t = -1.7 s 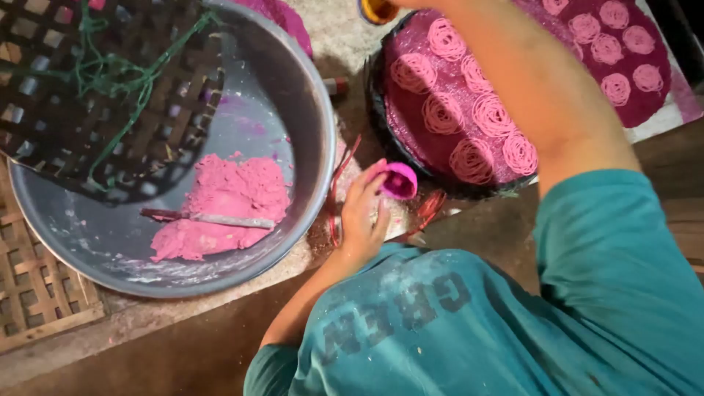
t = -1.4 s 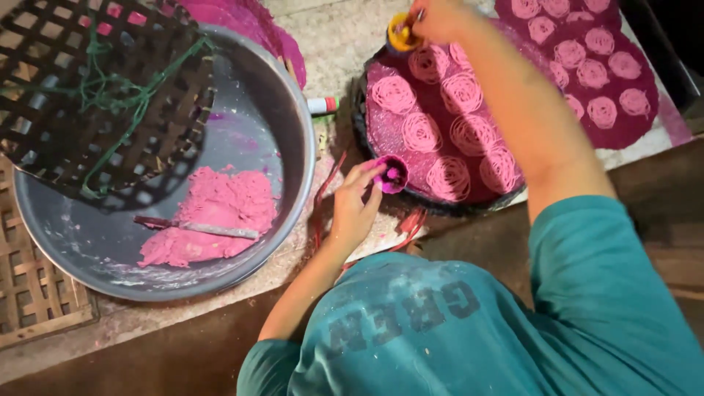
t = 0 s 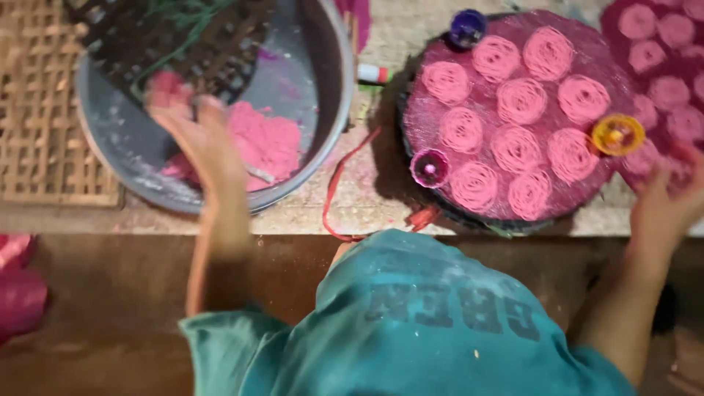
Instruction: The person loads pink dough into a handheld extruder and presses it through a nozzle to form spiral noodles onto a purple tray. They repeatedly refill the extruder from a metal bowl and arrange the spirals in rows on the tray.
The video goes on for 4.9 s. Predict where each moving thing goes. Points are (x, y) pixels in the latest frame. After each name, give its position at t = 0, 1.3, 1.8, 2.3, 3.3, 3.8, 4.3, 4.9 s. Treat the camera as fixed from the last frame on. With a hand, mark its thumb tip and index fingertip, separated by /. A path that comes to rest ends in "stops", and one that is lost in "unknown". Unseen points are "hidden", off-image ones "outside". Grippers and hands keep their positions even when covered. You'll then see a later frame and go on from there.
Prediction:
round dark woven rack with green string: (176, 38) (553, 157) (547, 153) (566, 153) stops
round magenta mesh mat with pink noodle spirals: (665, 121) (665, 121) (665, 121) (665, 121) (665, 121) outside outside outside
left hand: (212, 103)/(170, 84) (448, 172)/(438, 134) (443, 174)/(430, 136) (405, 162)/(403, 171) (460, 170)/(465, 156) outside (684, 147)/(666, 116) outside
right hand: (658, 165)/(673, 150) (629, 232)/(633, 218) (619, 230)/(640, 220) (589, 262)/(591, 251) (636, 264)/(638, 251) outside outside outside

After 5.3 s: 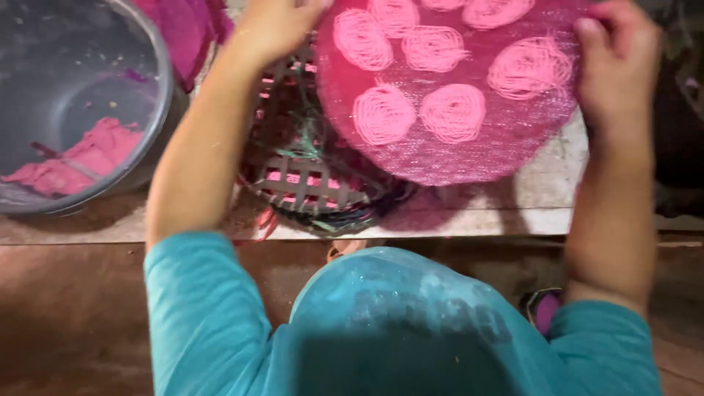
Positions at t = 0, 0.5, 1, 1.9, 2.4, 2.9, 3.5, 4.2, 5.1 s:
round magenta mesh mat with pink noodle spirals: (445, 72) (326, 103) (311, 128) (311, 128) (311, 128) (311, 128) hidden hidden hidden
round magenta mesh mat with pink noodle spirals: (521, 56) (521, 56) (521, 56) (533, 51) (533, 17) (338, 23) (348, 99) (348, 99) (436, 69)
stack of steamer racks with string handles: (330, 187) (330, 187) (330, 187) (330, 187) (330, 187) (330, 187) (330, 187) (350, 119) (458, 85)
left hand: outside/(315, 2) (186, 98)/(183, 88) (153, 181)/(159, 172) (504, 43)/(466, 15) outside (208, 5)/outside (193, 147)/(171, 126) (150, 139)/(151, 131) outside
right hand: (582, 31)/(587, 22) (417, 80)/(425, 77) (497, 102)/(504, 99) (637, 43)/(641, 46) outside outside (482, 72)/(486, 71) (452, 140)/(454, 134) (670, 45)/(673, 28)

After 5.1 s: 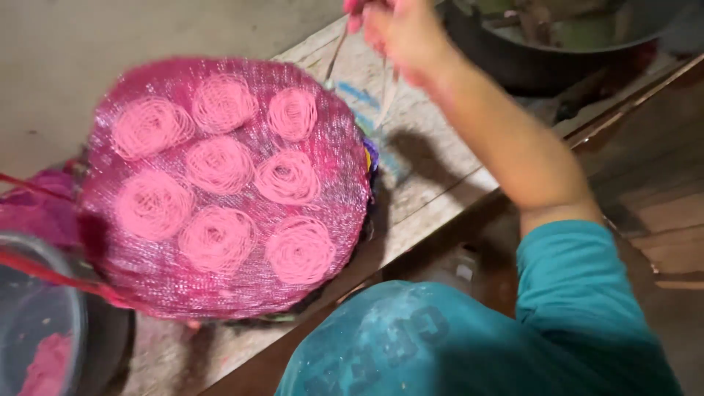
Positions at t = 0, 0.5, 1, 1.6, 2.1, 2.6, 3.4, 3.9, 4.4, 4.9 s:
round magenta mesh mat with pink noodle spirals: (223, 185) (412, 6) outside outside outside outside outside hidden hidden hidden
stack of steamer racks with string handles: (231, 198) (426, 32) outside outside outside outside outside hidden hidden hidden
left hand: (93, 215)/(88, 196) (284, 84)/(281, 82) outside outside (296, 45)/(288, 42) (376, 60)/(363, 57) outside outside outside (512, 17)/outside

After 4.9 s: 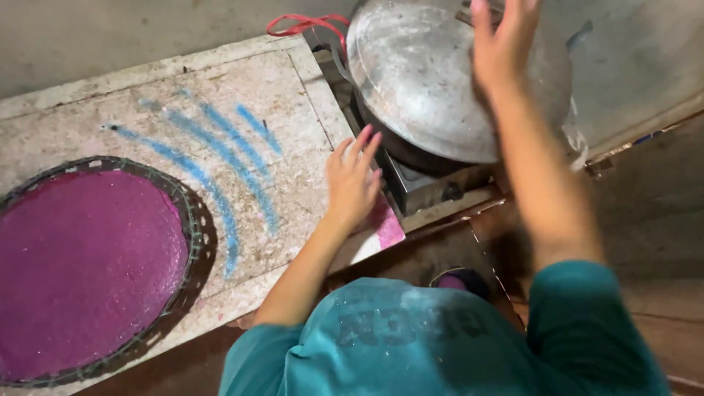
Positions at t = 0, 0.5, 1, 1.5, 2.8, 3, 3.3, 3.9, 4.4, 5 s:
left hand: (375, 178)/(374, 145) (282, 287)/(278, 273) (271, 303)/(273, 288) outside outside outside outside outside outside outside

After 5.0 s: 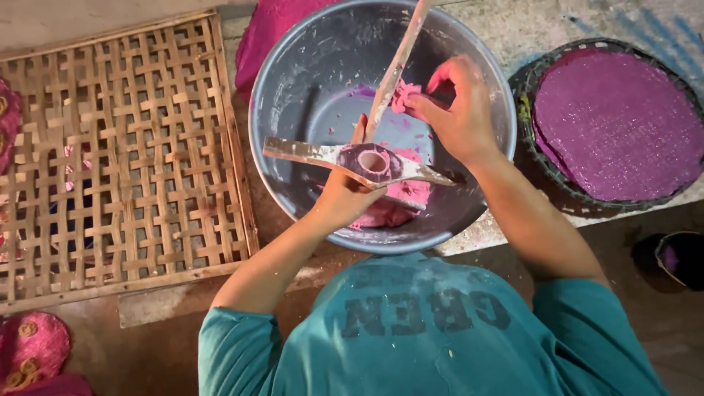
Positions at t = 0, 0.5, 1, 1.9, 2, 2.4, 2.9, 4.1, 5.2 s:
extruder barrel with wooden handles: (372, 164) (380, 149) (294, 78) (293, 91) (297, 92) (296, 91) (298, 79) (298, 86) (358, 149)
extruder plunger with wooden handles: (391, 88) (384, 72) (311, 47) (316, 20) (319, 24) (321, 32) hidden (336, 45) (442, 108)
dough-covered knife: (401, 202) (401, 202) (401, 202) (401, 202) (401, 202) (401, 202) (349, 167) (394, 181) (457, 129)
lump of pink dough: (396, 196) (396, 196) (343, 174) (352, 182) (365, 187) stops
left hand: (383, 184)/(356, 121) (390, 178)/(359, 108) (322, 106)/(318, 105) (324, 96)/(306, 68) (325, 97)/(309, 76) (324, 95)/(309, 77) (329, 91)/(307, 60) (321, 102)/(291, 59) (366, 140)/(384, 133)
right hand: (412, 102)/(422, 87) (405, 99)/(399, 85) (377, 161)/(366, 153) (347, 171)/(326, 162) (335, 141)/(321, 135) (335, 141)/(324, 132) (376, 203)/(365, 167) (418, 193)/(397, 185) (424, 162)/(410, 144)

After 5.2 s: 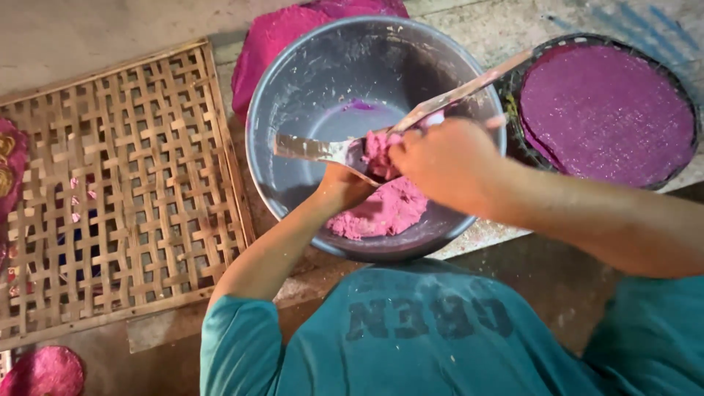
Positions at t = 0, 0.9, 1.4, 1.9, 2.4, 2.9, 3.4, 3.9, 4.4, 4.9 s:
extruder barrel with wooden handles: (357, 156) (342, 156) (342, 152) (349, 163) (299, 123) (329, 118) (356, 141) (585, 188) (691, 122) (702, 147)
extruder plunger with wooden handles: (435, 108) (394, 93) (395, 101) (408, 113) (341, 56) (342, 44) (423, 67) outside outside outside
dough-covered knife: (451, 132) (462, 134) (478, 127) (475, 145) (390, 121) (381, 140) (387, 191) stops
left hand: (364, 147)/(381, 138) (369, 155)/(361, 110) (364, 159)/(362, 152) (366, 163)/(362, 125) (323, 118)/(317, 91) (343, 120)/(285, 61) (371, 166)/(378, 147) (602, 202)/(611, 178) (678, 159)/(692, 114) (648, 94)/(689, 56)
right hand: (423, 164)/(407, 148) (447, 151)/(428, 138) (479, 146)/(457, 137) (470, 163)/(467, 152) (425, 137)/(415, 115) (392, 157)/(384, 129) (464, 138)/(440, 114) outside outside outside

